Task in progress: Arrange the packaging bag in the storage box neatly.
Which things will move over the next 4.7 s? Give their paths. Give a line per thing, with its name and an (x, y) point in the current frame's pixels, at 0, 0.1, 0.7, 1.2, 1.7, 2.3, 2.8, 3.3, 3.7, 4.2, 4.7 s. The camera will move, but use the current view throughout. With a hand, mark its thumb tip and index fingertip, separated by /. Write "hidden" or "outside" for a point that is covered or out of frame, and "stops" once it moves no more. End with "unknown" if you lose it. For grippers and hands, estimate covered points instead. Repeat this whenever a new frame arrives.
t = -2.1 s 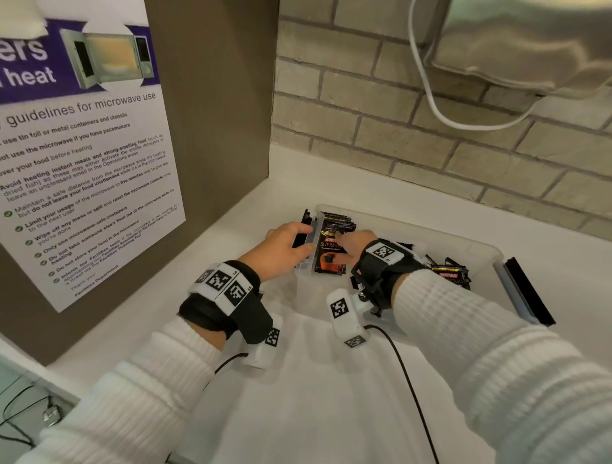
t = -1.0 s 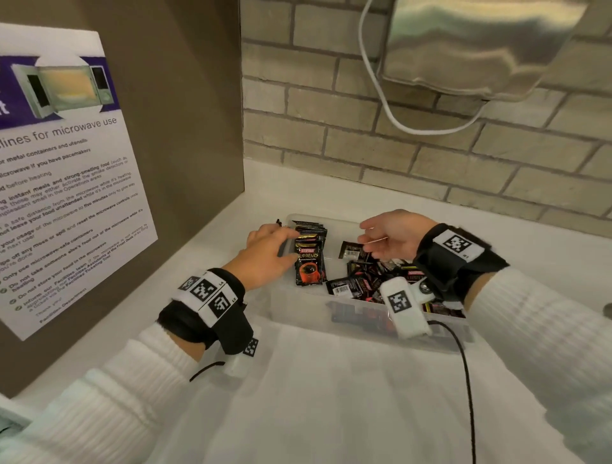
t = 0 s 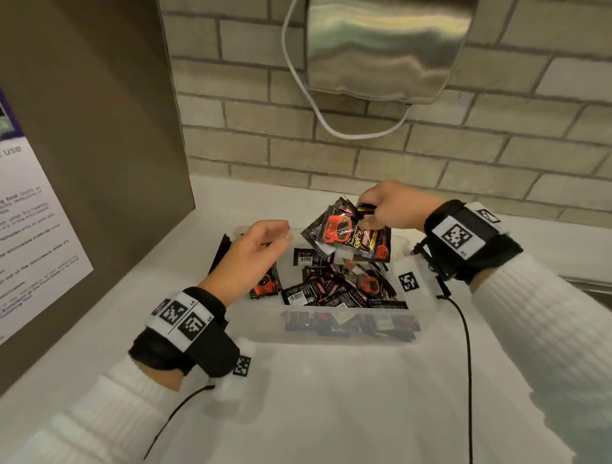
bunch of black and orange coffee sachets: (346, 232) (339, 235) (296, 237) (272, 221) (274, 223) (291, 217) (287, 210) (293, 225) (282, 222) (293, 218) (263, 229)
left hand: (290, 233)/(290, 219) (307, 227)/(302, 217) (297, 235)/(306, 233) (268, 222)/(271, 219) (269, 220)/(271, 219) (287, 228)/(286, 225) (286, 242)/(290, 208) (263, 218)/(271, 187) (247, 223)/(254, 210) (291, 223)/(289, 201) (277, 217)/(289, 222)
right hand: (357, 221)/(363, 221) (344, 224)/(346, 225) (297, 223)/(293, 205) (291, 232)/(298, 231) (279, 232)/(278, 223) (300, 221)/(290, 214) (288, 220)/(283, 213) (301, 228)/(296, 220) (306, 226)/(301, 221) (302, 212)/(291, 211) (265, 232)/(304, 197)

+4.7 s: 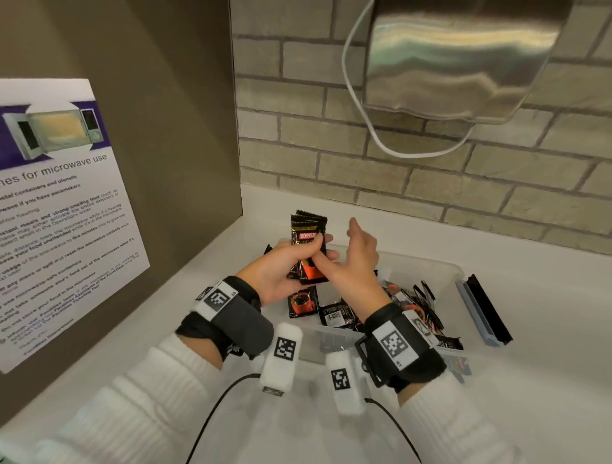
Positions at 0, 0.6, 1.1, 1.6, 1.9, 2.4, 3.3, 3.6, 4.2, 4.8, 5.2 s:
bunch of black and orange coffee sachets: (308, 246) (316, 252) (311, 255) (317, 259) (304, 295) (292, 291) (291, 288) (291, 288) (307, 280) (300, 290) (298, 289)
few black coffee sachets with barcodes: hidden hidden hidden hidden hidden hidden hidden (301, 317) (329, 312) (320, 316) (326, 311)
left hand: (323, 235)/(333, 240) (329, 229)/(352, 249) (317, 258)/(321, 254) (306, 250)/(302, 236) (286, 275)/(281, 268) (282, 274)/(277, 255) (284, 275)/(279, 257) (288, 267)/(302, 259) (288, 295)/(285, 299) (294, 292)/(301, 292) (292, 289)/(293, 292)
right hand: (309, 248)/(351, 215) (301, 279)/(316, 217) (300, 286)/(315, 208) (320, 262)/(317, 256) (316, 299)/(312, 297) (291, 289)/(294, 286) (320, 330)/(306, 327) (316, 333)/(305, 330) (336, 310)/(327, 306) (326, 317)/(306, 317) (322, 307)/(325, 307)

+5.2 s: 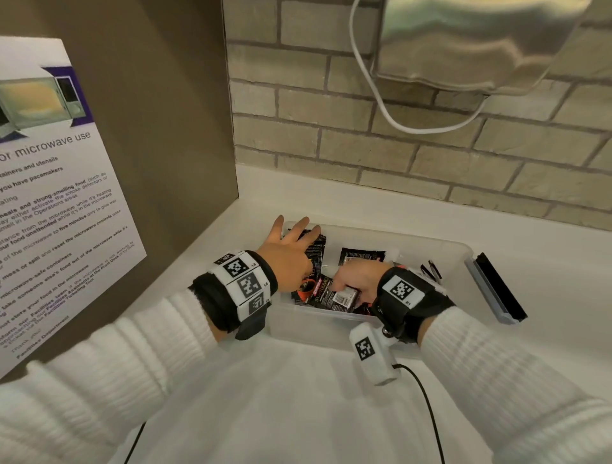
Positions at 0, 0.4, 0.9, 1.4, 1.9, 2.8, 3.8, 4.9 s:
few black coffee sachets with barcodes: (337, 297) (327, 294) (414, 258) hidden hidden hidden hidden hidden
bunch of black and orange coffee sachets: hidden hidden hidden (402, 284) (419, 232) (344, 235) (348, 251) (345, 241)
left hand: (301, 276)/(302, 278) (292, 281)/(288, 278) (363, 289)/(338, 307) (363, 294)/(335, 313) (370, 270)/(369, 278) (326, 234)/(322, 227) (352, 239)/(342, 243) (320, 239)/(326, 235)
right hand: (333, 293)/(335, 293) (321, 290)/(323, 286) (418, 245)/(421, 238) (398, 298)/(407, 272) (427, 237)/(422, 224) (396, 242)/(394, 234) (350, 251)/(335, 270) (372, 260)/(380, 235)

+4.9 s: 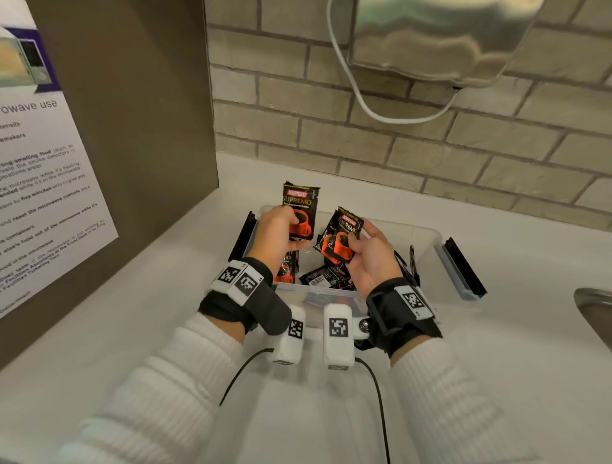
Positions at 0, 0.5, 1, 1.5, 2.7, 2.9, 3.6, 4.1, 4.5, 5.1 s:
bunch of black and orange coffee sachets: (319, 223) (337, 233) (326, 232) (330, 229) (327, 237) (323, 234) (317, 229) (298, 214) (285, 265) (276, 266)
left hand: (295, 220)/(300, 215) (333, 224)/(343, 235) (335, 227)/(334, 222) (324, 224)/(337, 220) (342, 211)/(331, 241) (325, 217)/(335, 228) (324, 209)/(339, 218) (294, 223)/(295, 208) (272, 221)/(270, 228) (266, 228)/(266, 214)
right hand: (345, 242)/(355, 220) (342, 234)/(345, 221) (330, 226)/(344, 206) (338, 231)/(341, 211) (325, 236)/(332, 210) (321, 221)/(331, 198) (308, 252)/(313, 203) (296, 218)/(327, 195) (295, 263)/(296, 258) (281, 256)/(291, 258)

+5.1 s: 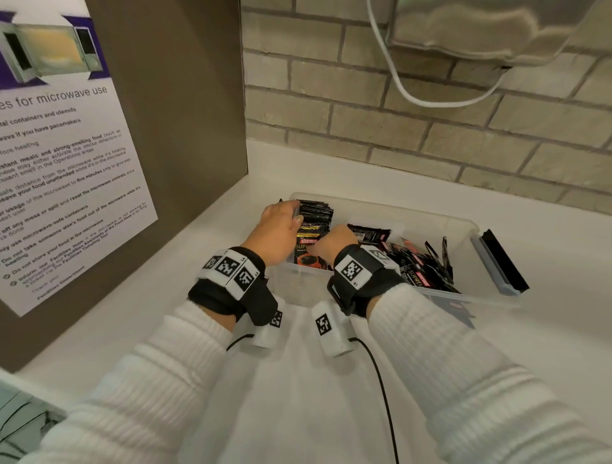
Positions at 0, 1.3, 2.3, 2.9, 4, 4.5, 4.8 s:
bunch of black and orange coffee sachets: (309, 252) (321, 261) stops
bunch of black and orange coffee sachets: hidden (406, 266) (468, 209) (355, 222) (345, 213) (349, 222) (346, 222)
left hand: (297, 215)/(297, 200) (292, 216)/(299, 214) (294, 217)/(298, 220) (354, 227)/(356, 212) (344, 225)/(333, 198) (348, 223)/(352, 201) (338, 193)/(350, 201)
right hand: (311, 243)/(321, 245) (407, 285)/(405, 261) (504, 207)/(488, 184) (367, 206)/(375, 191) (370, 207)/(377, 181) (363, 208)/(376, 182) (345, 209)/(346, 205)

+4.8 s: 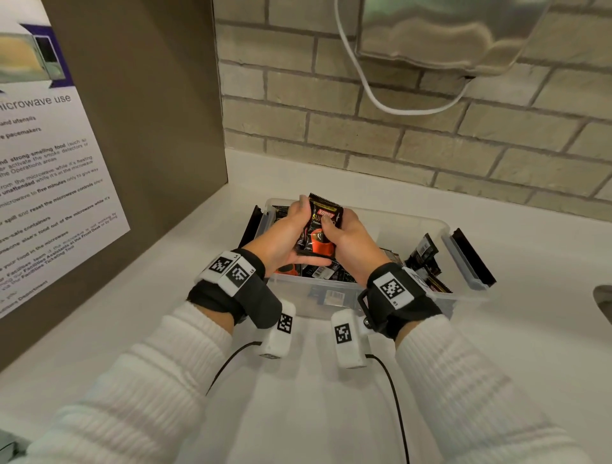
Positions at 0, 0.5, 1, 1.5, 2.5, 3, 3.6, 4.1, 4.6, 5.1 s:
bunch of black and orange coffee sachets: (321, 228) (320, 227) (307, 223) (314, 225) (292, 258) (282, 264) (283, 268) (285, 272) stops
left hand: (311, 198)/(325, 207) (325, 211)/(327, 211) (317, 197)/(317, 197) (322, 208)/(331, 214) (271, 204)/(270, 191) (259, 226)/(267, 208) (263, 223)/(269, 207) (285, 241)/(289, 240) (273, 226)/(288, 223) (271, 229)/(285, 214)
right hand: (320, 215)/(321, 210) (317, 216)/(326, 205) (301, 221)/(325, 180) (298, 251)/(313, 195) (312, 242)/(310, 251) (289, 260)/(300, 256) (306, 262)/(301, 254) (306, 272)/(301, 261) (309, 269)/(305, 262) (326, 248)/(323, 249)

